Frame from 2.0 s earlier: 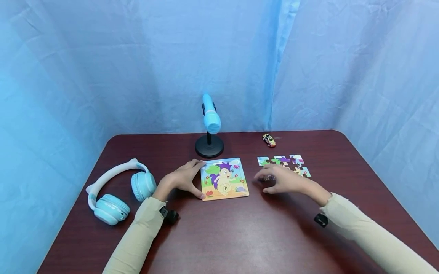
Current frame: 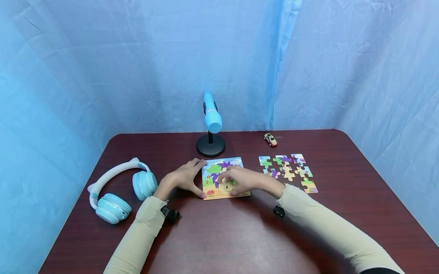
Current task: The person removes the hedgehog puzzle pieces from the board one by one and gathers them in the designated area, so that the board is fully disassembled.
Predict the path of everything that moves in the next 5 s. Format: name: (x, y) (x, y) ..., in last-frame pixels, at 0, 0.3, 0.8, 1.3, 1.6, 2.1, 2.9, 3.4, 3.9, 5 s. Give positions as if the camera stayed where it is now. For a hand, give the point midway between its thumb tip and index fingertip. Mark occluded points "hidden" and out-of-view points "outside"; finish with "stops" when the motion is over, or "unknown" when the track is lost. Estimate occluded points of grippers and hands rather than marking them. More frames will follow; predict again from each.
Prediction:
cream puzzle piece with hedgehog feet: (227, 190) (227, 190) (227, 190) (226, 188) (227, 188) (230, 188) (247, 188) (268, 190) (282, 190) (293, 189)
right hand: (227, 190) (227, 190) (226, 190) (227, 190) (227, 189) (232, 188) (250, 187) (270, 187) (284, 188) (294, 189)

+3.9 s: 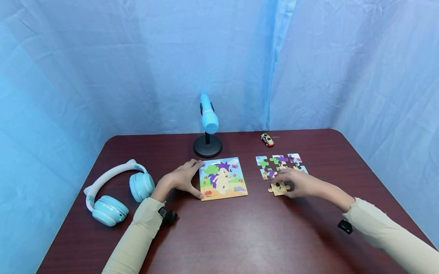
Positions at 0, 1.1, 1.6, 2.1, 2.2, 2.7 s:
cream puzzle piece with hedgehog feet: (279, 190) (290, 188) (289, 188) (289, 187) (289, 187) hidden
right hand: (280, 187) (291, 188) (291, 188) (288, 185) (284, 184) (254, 185)

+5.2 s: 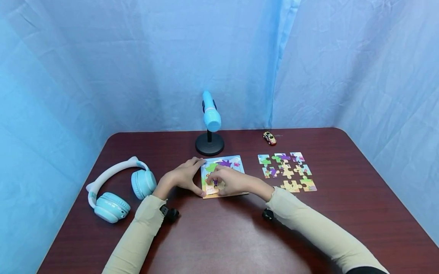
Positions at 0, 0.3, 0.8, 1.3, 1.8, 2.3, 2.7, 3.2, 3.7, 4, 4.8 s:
corner puzzle piece with red patch: (211, 189) (211, 189) (211, 190) (211, 188) (212, 189) (215, 193) (216, 192) (234, 190) (255, 186) (263, 185) (273, 187)
right hand: (217, 188) (217, 189) (218, 188) (217, 188) (219, 189) (222, 194) (223, 194) (240, 190) (260, 187) (269, 187) (280, 190)

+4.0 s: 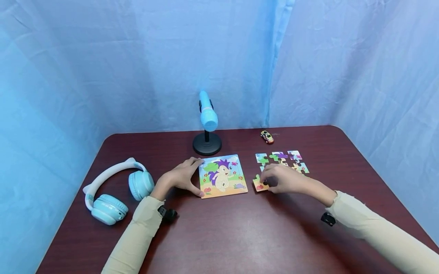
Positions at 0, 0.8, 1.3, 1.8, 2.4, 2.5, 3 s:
corner puzzle piece with red patch: (261, 184) (271, 186) stops
right hand: (267, 186) (277, 189) stops

